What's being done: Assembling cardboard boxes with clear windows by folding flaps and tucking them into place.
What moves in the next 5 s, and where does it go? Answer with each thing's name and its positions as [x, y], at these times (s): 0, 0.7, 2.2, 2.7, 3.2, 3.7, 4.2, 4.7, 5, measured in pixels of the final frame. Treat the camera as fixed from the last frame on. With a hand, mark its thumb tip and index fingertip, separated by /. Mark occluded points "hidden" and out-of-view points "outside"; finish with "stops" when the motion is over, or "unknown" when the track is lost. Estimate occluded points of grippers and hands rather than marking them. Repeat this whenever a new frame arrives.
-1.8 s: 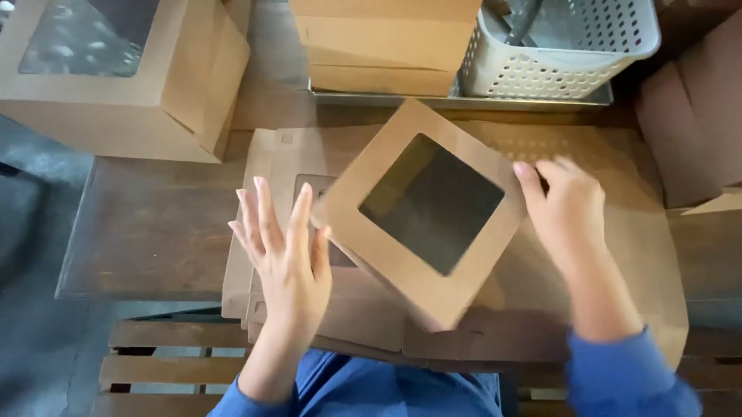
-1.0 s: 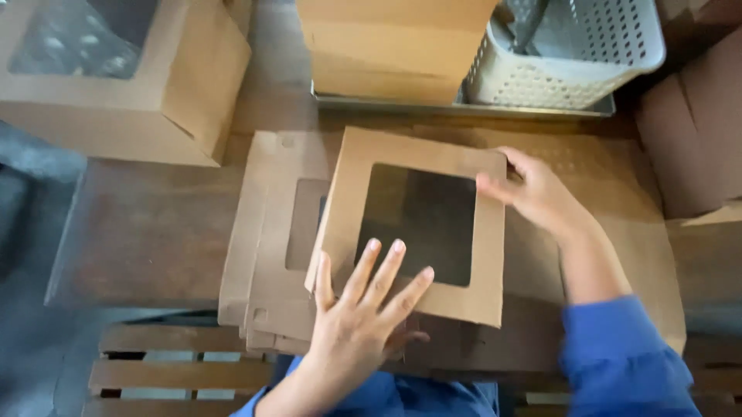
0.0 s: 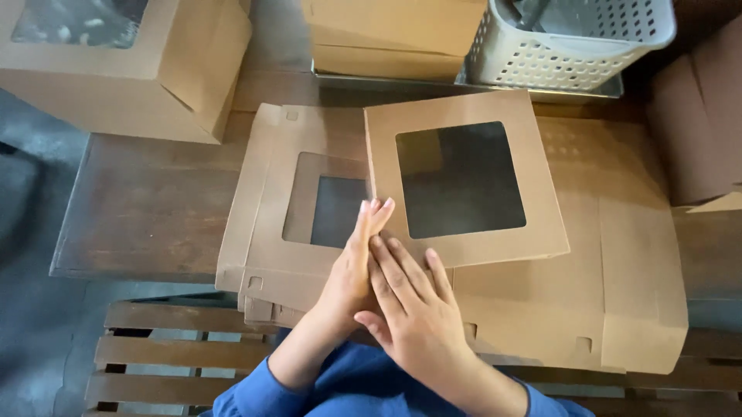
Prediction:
small brown cardboard box with clear window: [460, 183] [420, 188] [424, 202] [419, 189] [414, 194] [410, 187] [430, 195] [435, 214] [435, 212]
left hand: [390, 255]/[365, 205] [390, 285]/[414, 245] [346, 254]/[336, 206] [324, 200]/[289, 176] [334, 237]/[328, 197] [322, 240]/[325, 194] [416, 276]/[374, 212] [376, 279]/[366, 222] [370, 277]/[349, 212]
right hand: [354, 310]/[369, 255] [451, 304]/[442, 290] [507, 198]/[528, 134] [523, 159]/[526, 162] [486, 261]/[497, 229] [482, 169]/[500, 103] [547, 151]/[550, 173] [513, 263]/[549, 185] [494, 174]/[512, 106]

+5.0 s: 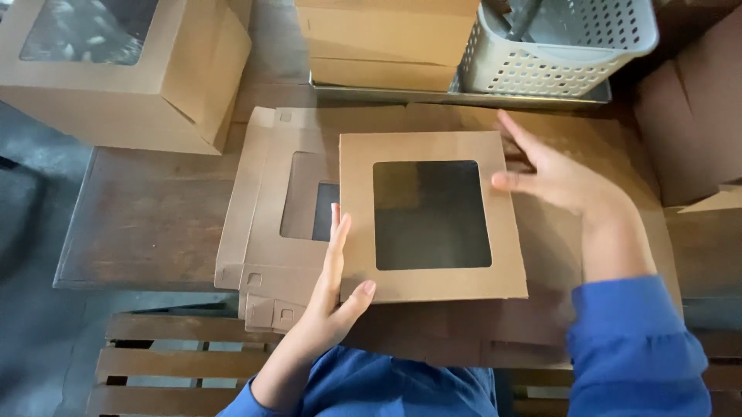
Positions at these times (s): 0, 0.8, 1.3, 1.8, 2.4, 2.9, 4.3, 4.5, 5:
small brown cardboard box with clear window: [431, 215] [430, 236] [432, 247] [429, 245] [464, 257] [452, 257] [459, 252] [463, 240] [454, 222]
left hand: [369, 281]/[347, 217] [319, 215]/[329, 193] [324, 223]/[335, 194] [322, 222]/[314, 201] [405, 383]/[381, 240] [397, 335]/[379, 236] [389, 296]/[324, 221] [399, 309]/[372, 236] [363, 284]/[360, 270]
right hand: [487, 178]/[503, 111] [544, 218]/[555, 238] [483, 186]/[474, 156] [433, 126]/[431, 141] [535, 153]/[526, 154] [458, 212]/[457, 154] outside/[348, 345] [437, 404]/[406, 348] [500, 308]/[536, 246]

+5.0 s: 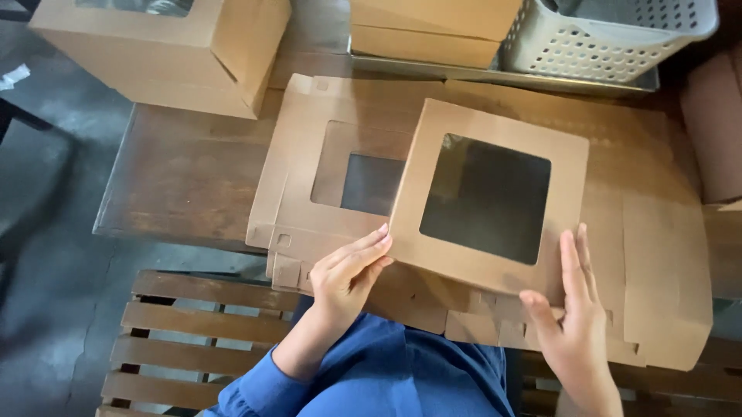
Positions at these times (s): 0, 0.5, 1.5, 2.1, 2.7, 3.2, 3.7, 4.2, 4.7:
small brown cardboard box with clear window: [487, 202] [470, 185] [471, 186] [468, 186] [469, 189] [467, 189] [468, 187] [467, 191] [468, 194]
left hand: [389, 256]/[388, 242] [355, 222]/[370, 205] [378, 221]/[367, 165] [462, 195]/[432, 110] [423, 230]/[406, 143] [378, 254]/[396, 177] [413, 275]/[396, 187] [415, 274]/[399, 190] [377, 212]/[346, 171]
right hand: [526, 291]/[568, 232] [513, 272]/[554, 222] [512, 270]/[550, 219] [512, 277]/[542, 221] [507, 282]/[540, 226] [392, 308]/[392, 235] [439, 335]/[471, 256] [533, 170]/[544, 124] [569, 190]/[568, 197]

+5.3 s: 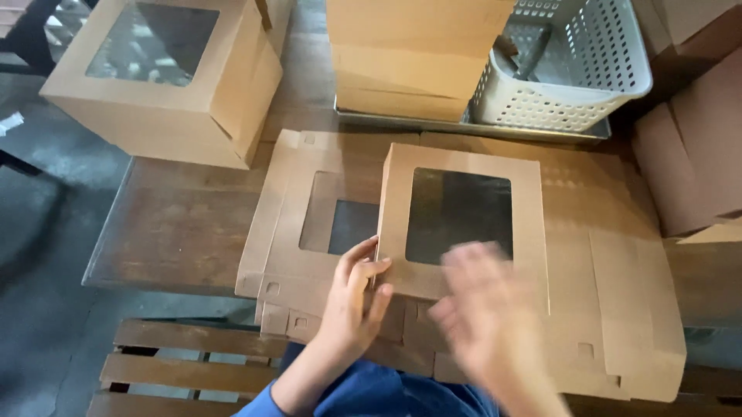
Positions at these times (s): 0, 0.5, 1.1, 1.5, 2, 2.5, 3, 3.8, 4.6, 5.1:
left hand: [386, 287]/[387, 265] [383, 283]/[392, 242] [388, 284]/[407, 250] [406, 286]/[404, 252] [404, 284]/[405, 247] [374, 318]/[400, 244] [404, 283]/[403, 251] [403, 278]/[404, 247] [367, 308]/[397, 241] [401, 277]/[402, 243]
right hand: [439, 305]/[450, 257] [510, 340]/[518, 299] [538, 190]/[537, 161] [544, 285]/[538, 251] [467, 313]/[464, 292] [389, 294]/[378, 287] [481, 309]/[472, 308] [524, 312]/[524, 309] [381, 289]/[371, 275] [493, 302]/[486, 304]

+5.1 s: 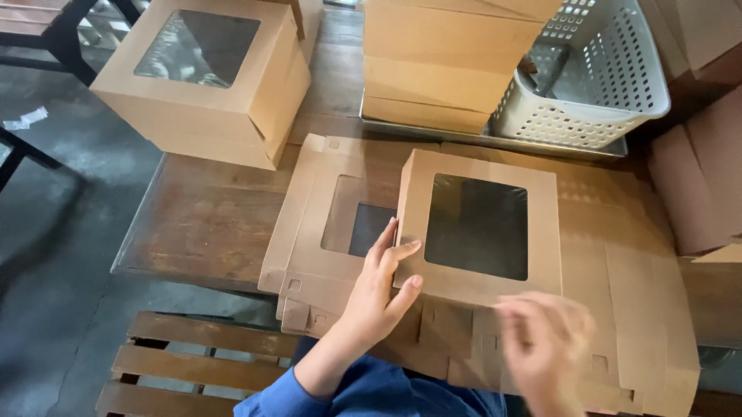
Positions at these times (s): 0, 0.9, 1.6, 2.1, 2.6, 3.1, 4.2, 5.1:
small brown cardboard box with clear window: [477, 231] [457, 228] [456, 229] [454, 225] [454, 235] [457, 231] stops
left hand: [419, 278]/[420, 246] [438, 362]/[421, 275] [436, 327]/[423, 283] [369, 273]/[380, 266] [443, 355]/[434, 323] [434, 338]/[426, 311] [382, 293]/[390, 288] [379, 293]/[387, 281]
right hand: [508, 308]/[502, 309] [421, 331]/[418, 316] [507, 292]/[502, 285] [502, 318]/[505, 315] [449, 343]/[433, 334] [443, 334]/[444, 319] [538, 311]/[535, 311] [385, 285]/[394, 289]

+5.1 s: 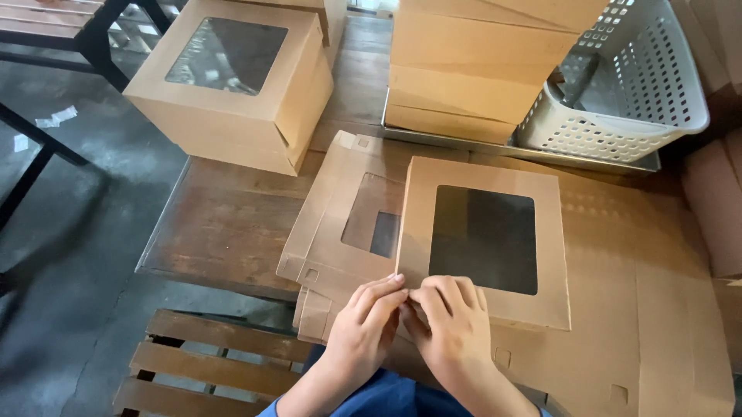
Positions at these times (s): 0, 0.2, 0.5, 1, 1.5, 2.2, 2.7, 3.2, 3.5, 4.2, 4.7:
small brown cardboard box with clear window: [482, 241] [483, 243] [482, 239] [475, 246] [482, 248] [484, 237] [483, 235] [445, 232] [437, 229] [433, 229] [479, 234]
left hand: [398, 305]/[406, 292] [393, 305]/[408, 291] [395, 307]/[413, 290] [422, 330]/[408, 269] [451, 348]/[426, 278] [437, 332]/[430, 267] [437, 323]/[438, 280] [389, 287]/[401, 280] [456, 336]/[458, 323] [463, 333]/[452, 327] [418, 316]/[414, 301]
right hand: [405, 296]/[414, 301] [408, 305]/[419, 304] [482, 316]/[488, 308] [513, 341]/[530, 340] [442, 357]/[428, 348] [447, 328]/[449, 326] [564, 296]/[567, 284] [488, 337]/[485, 336] [464, 337]/[455, 337] [535, 246]/[516, 239] [557, 315]/[556, 304]

